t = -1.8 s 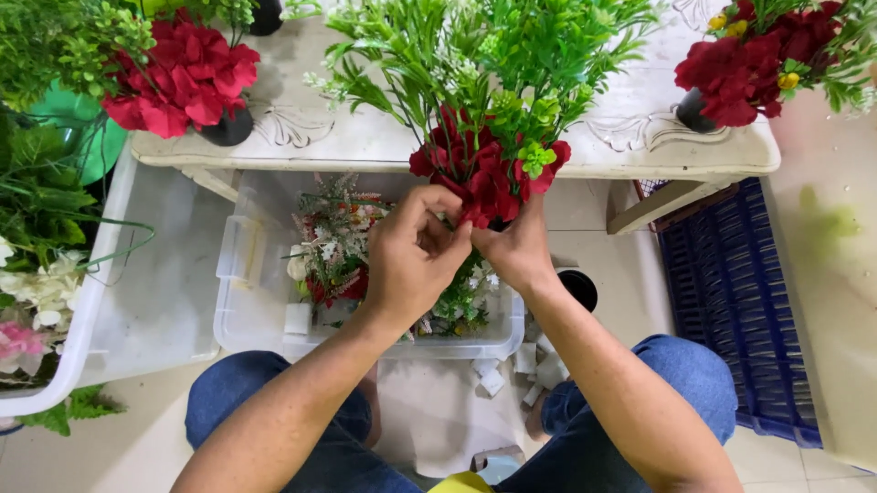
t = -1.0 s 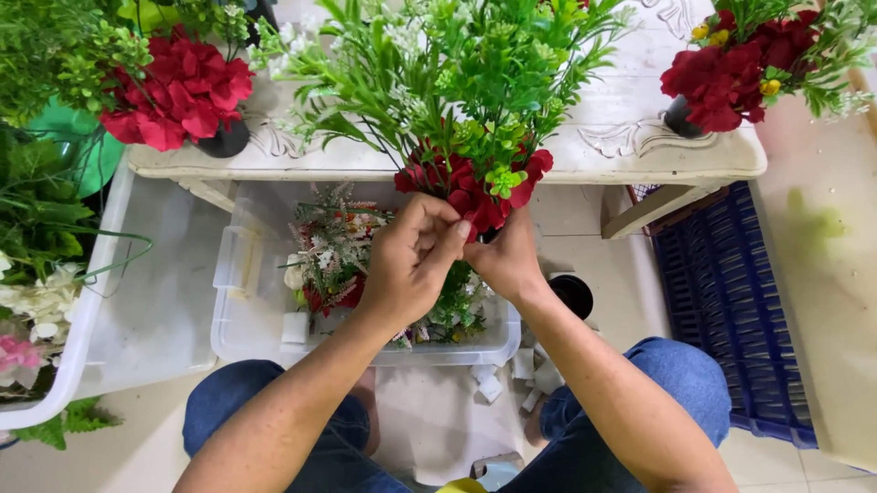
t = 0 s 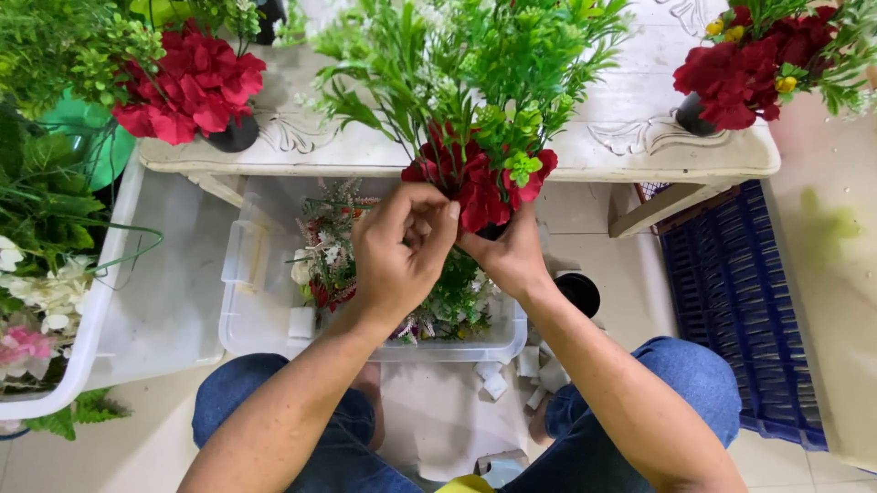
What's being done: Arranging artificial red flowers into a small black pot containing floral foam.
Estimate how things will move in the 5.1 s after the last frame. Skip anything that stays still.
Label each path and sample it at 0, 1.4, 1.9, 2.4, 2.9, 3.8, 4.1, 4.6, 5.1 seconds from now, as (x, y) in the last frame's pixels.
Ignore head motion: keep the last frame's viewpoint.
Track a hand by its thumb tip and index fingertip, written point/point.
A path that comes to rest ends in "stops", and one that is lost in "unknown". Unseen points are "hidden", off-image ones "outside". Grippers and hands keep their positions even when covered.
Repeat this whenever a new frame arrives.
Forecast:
black pot with red flowers and greenery: (480, 159) (483, 158) (479, 159) (476, 158) (471, 160) (492, 154) (499, 166) (490, 153) (488, 152)
left hand: (453, 203)/(453, 206) (463, 201)/(453, 190) (469, 215)/(472, 207) (487, 225)/(476, 218) (480, 217)/(484, 211) (432, 196)/(420, 176) (442, 207)/(424, 181) (451, 215)/(454, 213) (469, 232)/(455, 220)
right hand: (456, 227)/(483, 180) (458, 221)/(488, 190) (462, 224)/(486, 183) (473, 228)/(490, 188) (465, 228)/(488, 191) (458, 227)/(481, 199) (475, 238)/(490, 220) (461, 243)/(481, 206) (464, 235)/(487, 188)

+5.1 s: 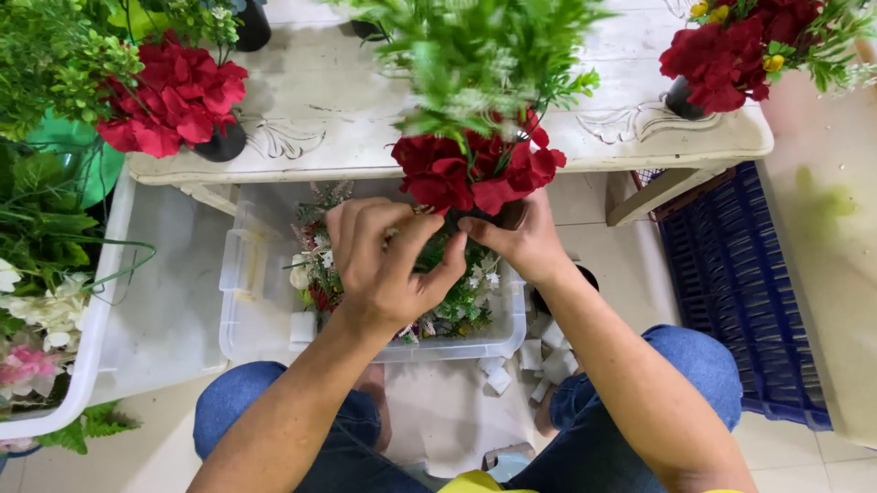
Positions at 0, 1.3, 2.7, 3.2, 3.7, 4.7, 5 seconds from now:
black pot with red flowers and greenery: (480, 148) (456, 152) stops
left hand: (460, 230)/(445, 219) (476, 218)/(473, 220) (491, 261)/(503, 255) (492, 242)/(477, 207) (489, 219)/(478, 223) (482, 211)/(465, 199) (467, 216)/(460, 196)
right hand: (460, 232)/(481, 184) (456, 228)/(487, 164) (443, 232)/(478, 178) (468, 232)/(491, 164) stops

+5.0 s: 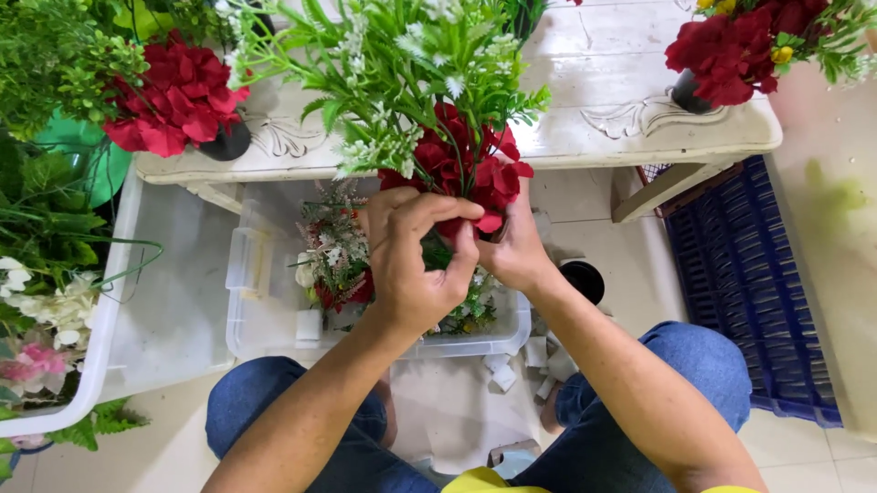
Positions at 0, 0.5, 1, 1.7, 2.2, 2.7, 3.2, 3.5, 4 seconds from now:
black pot with red flowers and greenery: (458, 156) (471, 151) (475, 147) (471, 152) (468, 155) (465, 150) (471, 148) (481, 154) (481, 159)
left hand: (467, 217)/(460, 197) (458, 217)/(439, 188) (474, 220)/(470, 216) (484, 224)/(463, 186) (470, 225)/(469, 228) (480, 236)/(492, 244) (459, 233)/(447, 194) (450, 229)/(440, 182) (448, 250)/(437, 215)
right hand: (459, 227)/(486, 167) (461, 232)/(484, 175) (467, 225)/(488, 188) (471, 235)/(487, 186) (470, 231)/(486, 194) (469, 232)/(487, 194) (470, 233)/(478, 193) (465, 237)/(471, 201) (491, 238)/(489, 195)

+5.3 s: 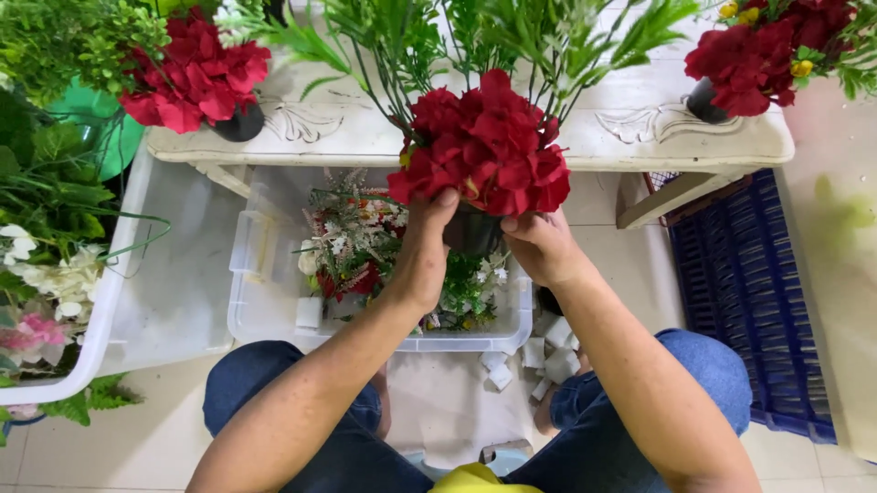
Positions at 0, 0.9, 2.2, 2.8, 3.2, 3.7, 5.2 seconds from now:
black pot with red flowers and greenery: (482, 140) (484, 148) (483, 158) (479, 144) (489, 138) stops
left hand: (461, 184)/(446, 155) (468, 210)/(474, 191) (477, 195)/(472, 187) (482, 188)/(473, 173) (476, 193)/(470, 165) (493, 196)/(470, 156) (487, 200)/(444, 145)
right hand: (502, 225)/(502, 187) (517, 205)/(499, 167) (506, 200)/(491, 174) (507, 196)/(492, 176) (510, 190)/(496, 173) (509, 190)/(495, 178) (517, 200)/(501, 180)

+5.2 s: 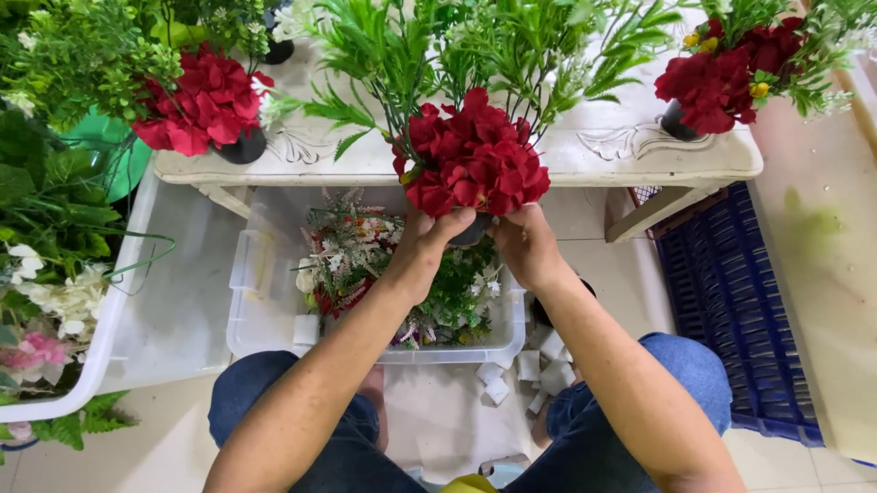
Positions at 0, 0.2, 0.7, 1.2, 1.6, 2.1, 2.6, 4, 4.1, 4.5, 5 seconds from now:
black pot with red flowers and greenery: (473, 151) (472, 151) (469, 154) (461, 149) (458, 151) (454, 155) (452, 161) (462, 154) (458, 152) (448, 159) (446, 159)
left hand: (478, 209)/(438, 160) (477, 200)/(439, 159) (461, 186)/(432, 163) (461, 181)/(430, 157) (461, 184)/(438, 165) (457, 197)/(435, 176) (449, 206)/(442, 189) (489, 228)/(469, 184) (488, 226)/(466, 185) (488, 230)/(467, 194) (482, 225)/(461, 188)
right hand: (506, 209)/(491, 191) (509, 205)/(483, 181) (492, 208)/(473, 185) (493, 199)/(474, 174) (489, 209)/(479, 180) (485, 208)/(477, 178) (477, 214)/(470, 187) (507, 202)/(483, 190) (517, 195)/(498, 174) (481, 225)/(485, 165) (460, 252)/(451, 195)

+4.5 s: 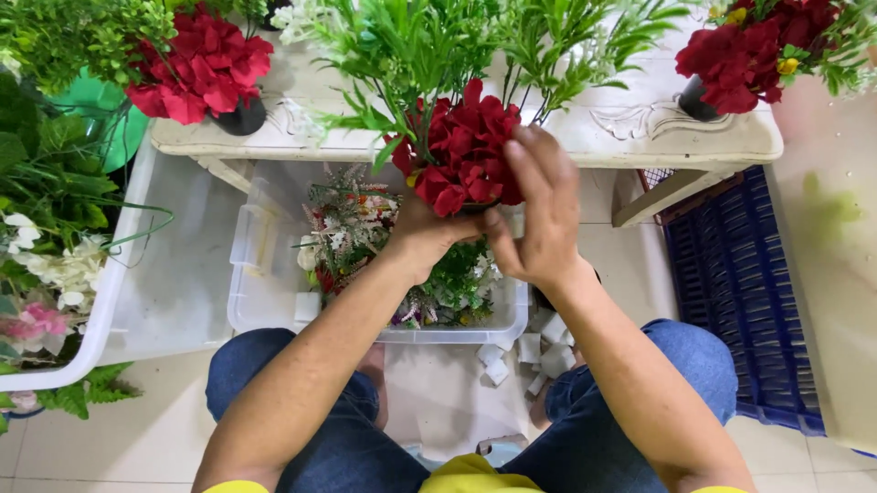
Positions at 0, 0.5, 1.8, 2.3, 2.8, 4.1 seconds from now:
left hand: (498, 215)/(477, 178) (492, 210)/(471, 171) (488, 217)/(463, 158) (492, 211)/(474, 163) (495, 217)/(475, 177) (490, 214)/(478, 177)
right hand: (492, 210)/(500, 146) (470, 237)/(462, 177) (489, 222)/(507, 143) (481, 227)/(504, 153) (480, 216)/(482, 159) (481, 188)/(474, 184)

